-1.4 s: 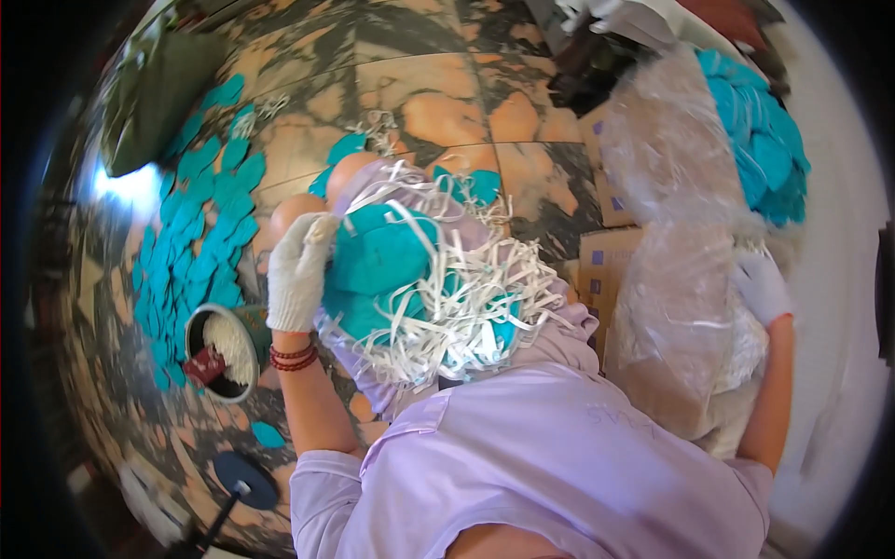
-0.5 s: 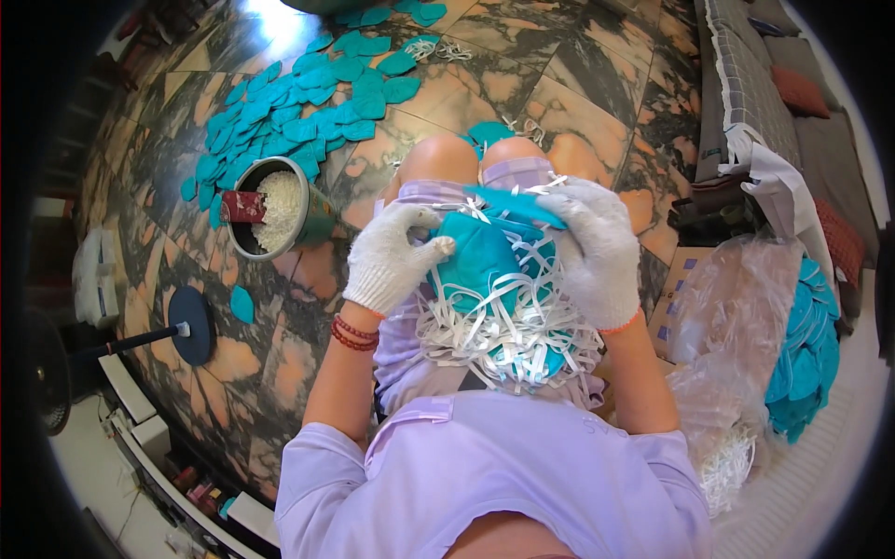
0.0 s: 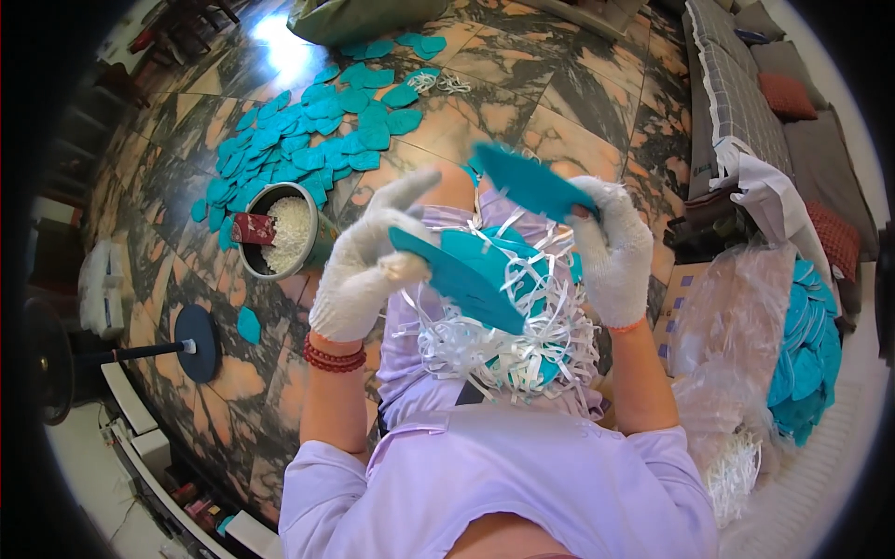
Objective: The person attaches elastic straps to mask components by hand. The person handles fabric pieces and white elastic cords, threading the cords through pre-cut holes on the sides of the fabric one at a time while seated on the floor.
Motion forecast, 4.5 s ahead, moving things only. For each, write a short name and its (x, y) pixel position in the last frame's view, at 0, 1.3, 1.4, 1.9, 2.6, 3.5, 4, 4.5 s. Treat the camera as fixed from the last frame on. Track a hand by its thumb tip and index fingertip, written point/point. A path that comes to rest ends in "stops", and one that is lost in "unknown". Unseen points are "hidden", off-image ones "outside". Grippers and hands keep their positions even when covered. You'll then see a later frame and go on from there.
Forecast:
small stack of teal masks: (503, 224) (534, 185) (546, 172) (513, 257) (566, 200) (559, 195) (520, 294) (548, 252)
left hand: (428, 257)/(434, 243) (522, 261)/(522, 243) (521, 244)/(518, 249) (408, 166)/(397, 193) (553, 260)/(519, 197) (495, 247)/(497, 272) (320, 132)/(339, 145) (453, 208)/(461, 225)
right hand: (581, 214)/(575, 179) (529, 226)/(532, 181) (543, 207)/(542, 182) (479, 285)/(483, 278) (541, 232)/(542, 223) (566, 212)/(558, 211) (510, 322)/(505, 319) (532, 281)/(530, 272)

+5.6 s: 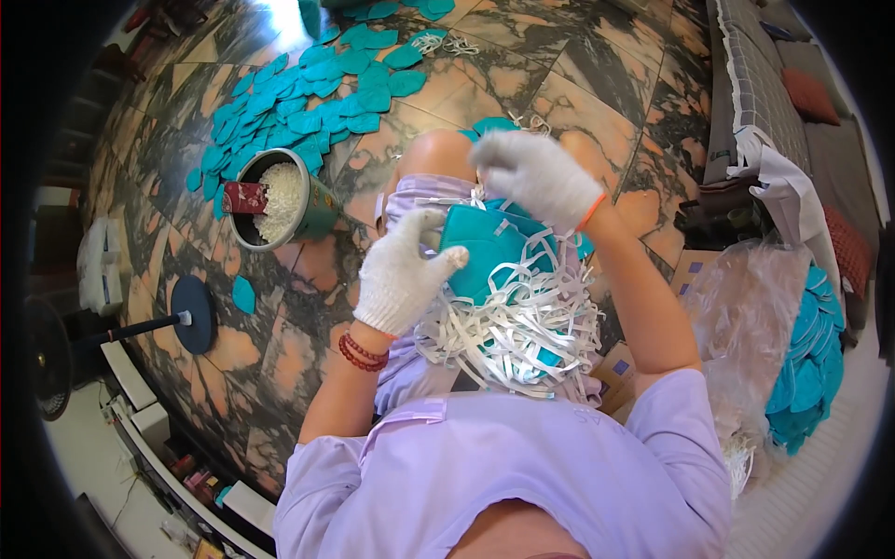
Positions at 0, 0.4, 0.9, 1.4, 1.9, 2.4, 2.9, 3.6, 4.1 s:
small stack of teal masks: (489, 249) (519, 276) (513, 237) (506, 206) (495, 215) (493, 231) (515, 209) (555, 164) (495, 281)
left hand: (461, 257)/(437, 226) (500, 330)/(507, 309) (452, 316)/(461, 291) (447, 268)/(445, 245) (456, 232)/(448, 202) (488, 241)/(473, 191) (457, 184)/(457, 169) (517, 233)/(502, 209) (372, 125)/(361, 109)
right hand: (485, 177)/(479, 162) (515, 224)/(507, 208) (570, 186)/(582, 172) (582, 204)/(580, 177) (551, 214)/(526, 199) (511, 257)/(503, 231) (557, 220)/(523, 192) (530, 199)/(531, 172) (456, 326)/(464, 303)

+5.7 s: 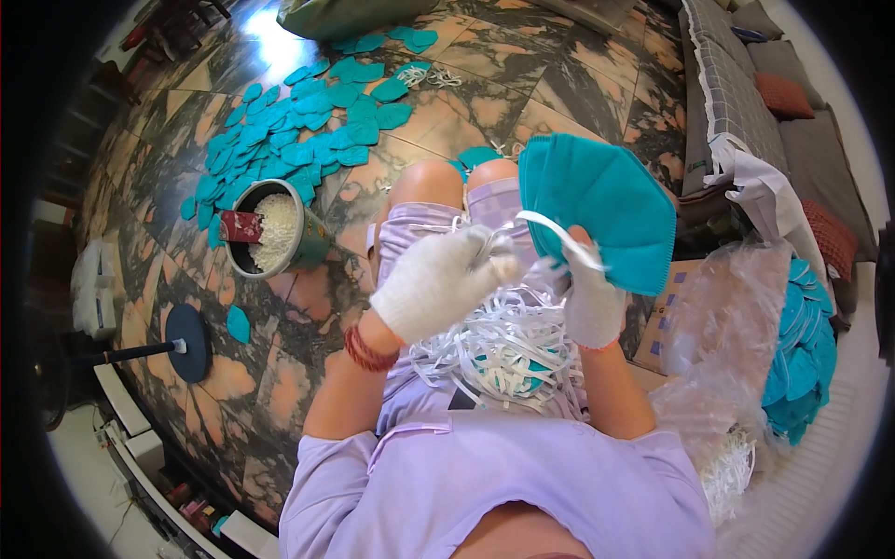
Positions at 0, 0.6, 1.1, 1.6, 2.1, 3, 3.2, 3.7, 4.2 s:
small stack of teal masks: (598, 207) (532, 194) (528, 190) (545, 181) (564, 227) (597, 258) (631, 234) (505, 221) hidden
left hand: (509, 275)/(497, 260) (545, 264)/(518, 186) (486, 237)/(500, 215) (517, 283)/(518, 275) (377, 151)/(398, 170) (449, 180)/(464, 179) (502, 270)/(504, 233) (484, 239)/(479, 229) (426, 160)/(427, 154)
right hand: (560, 252)/(554, 239) (492, 253)/(505, 246) (527, 226)/(532, 197) (544, 206)/(547, 184) (557, 266)/(552, 252) (572, 302)/(584, 270) (621, 274)/(642, 242) (524, 272)/(522, 242) (471, 301)/(454, 287)

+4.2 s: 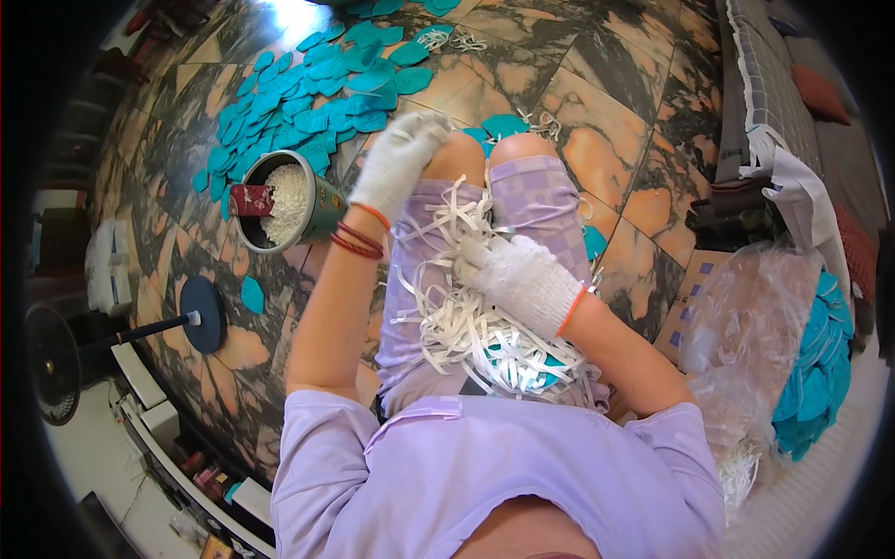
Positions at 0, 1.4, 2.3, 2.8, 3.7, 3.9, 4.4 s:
small stack of teal masks: hidden (481, 236) (503, 234) (507, 278) (525, 224) (537, 224) (417, 133)
tangle of white elastic straps: (487, 324) (514, 309) (544, 324) stops
left hand: (442, 133)/(444, 125) (468, 253)/(454, 207) (431, 202)/(426, 171) (512, 268)/(513, 242) (478, 189)/(476, 171) (478, 189)/(491, 164) (322, 151)/(349, 132)
right hand: (487, 287)/(470, 272) (555, 283)/(563, 238) (561, 283)/(574, 261) (550, 287)/(548, 271) (592, 270)/(599, 251) (588, 243)/(602, 230) (587, 291)/(608, 263)

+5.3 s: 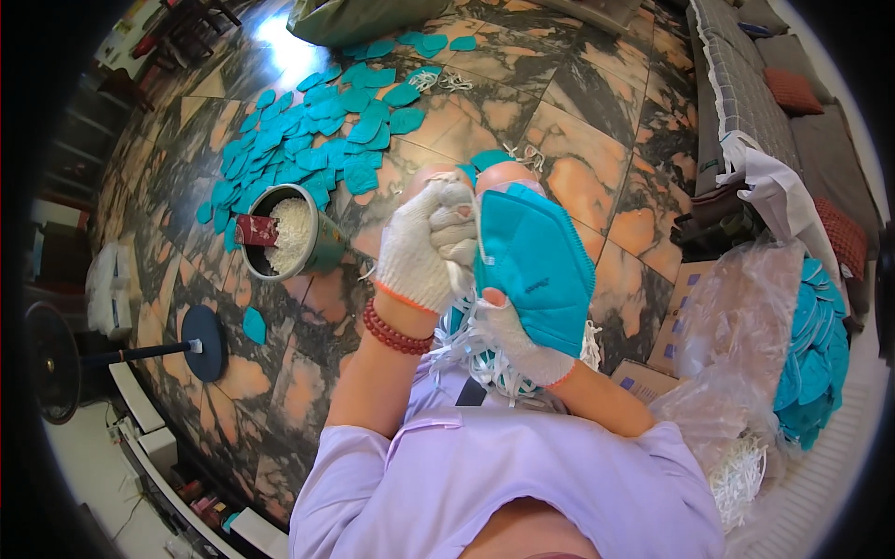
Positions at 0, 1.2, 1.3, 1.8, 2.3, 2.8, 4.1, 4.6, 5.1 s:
small stack of teal masks: (534, 268) (568, 176) (575, 177) (443, 440) (623, 212) (485, 202) (414, 128) stops
small stack of teal masks: hidden hidden hidden hidden hidden hidden (569, 287) (472, 253) (518, 240)
left hand: (449, 175)/(439, 201) (510, 254)/(513, 266) (514, 263)/(516, 278) (343, 98)/(340, 113) (515, 269)/(503, 211) (465, 207)/(464, 212) (480, 284)/(466, 282) (414, 251)/(418, 241) (496, 285)/(493, 261)
right hand: (488, 292)/(494, 235) (562, 209)/(563, 202) (572, 198)/(571, 196) (459, 412)/(454, 396) (588, 242)/(594, 229) (496, 305)/(494, 284) (596, 281)/(608, 218) (568, 328)/(581, 313) (581, 260)/(596, 248)

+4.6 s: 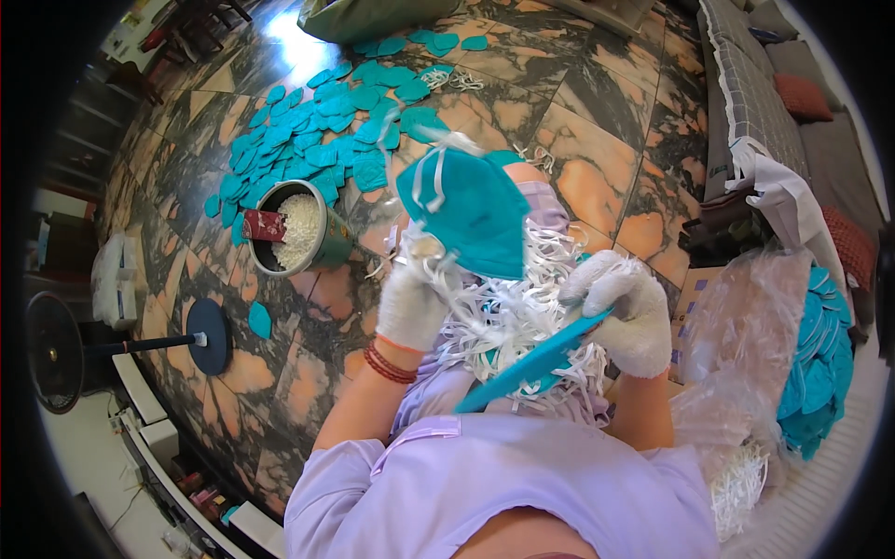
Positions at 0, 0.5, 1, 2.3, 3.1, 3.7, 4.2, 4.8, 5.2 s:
small stack of teal masks: (482, 252) (529, 240) (561, 221) (590, 202) (561, 194) (666, 228) (571, 245) hidden hidden
bundle of teal masks with white straps: (529, 367) (529, 367) (529, 367) (529, 367) (529, 367) (529, 367) (529, 367) (524, 360) (539, 286)
tangle of white elastic straps: (515, 307) (515, 307) (515, 307) (515, 307) (515, 307) (515, 307) (515, 307) (525, 307) (508, 328)
left hand: (424, 248)/(428, 239) (506, 285)/(503, 260) (484, 252)/(458, 199) (510, 221)/(499, 190) (496, 223)/(492, 233) (490, 237)/(489, 220) (538, 246)/(527, 225) (500, 223)/(516, 229) (454, 231)/(459, 209)
right hand: (578, 331)/(591, 316) (592, 262)/(607, 250) (613, 240)/(627, 217) (564, 233)/(570, 202) (546, 220)/(543, 216) (612, 257)/(610, 251) (551, 285)/(556, 258) (559, 358)/(552, 339) (582, 293)/(573, 274)

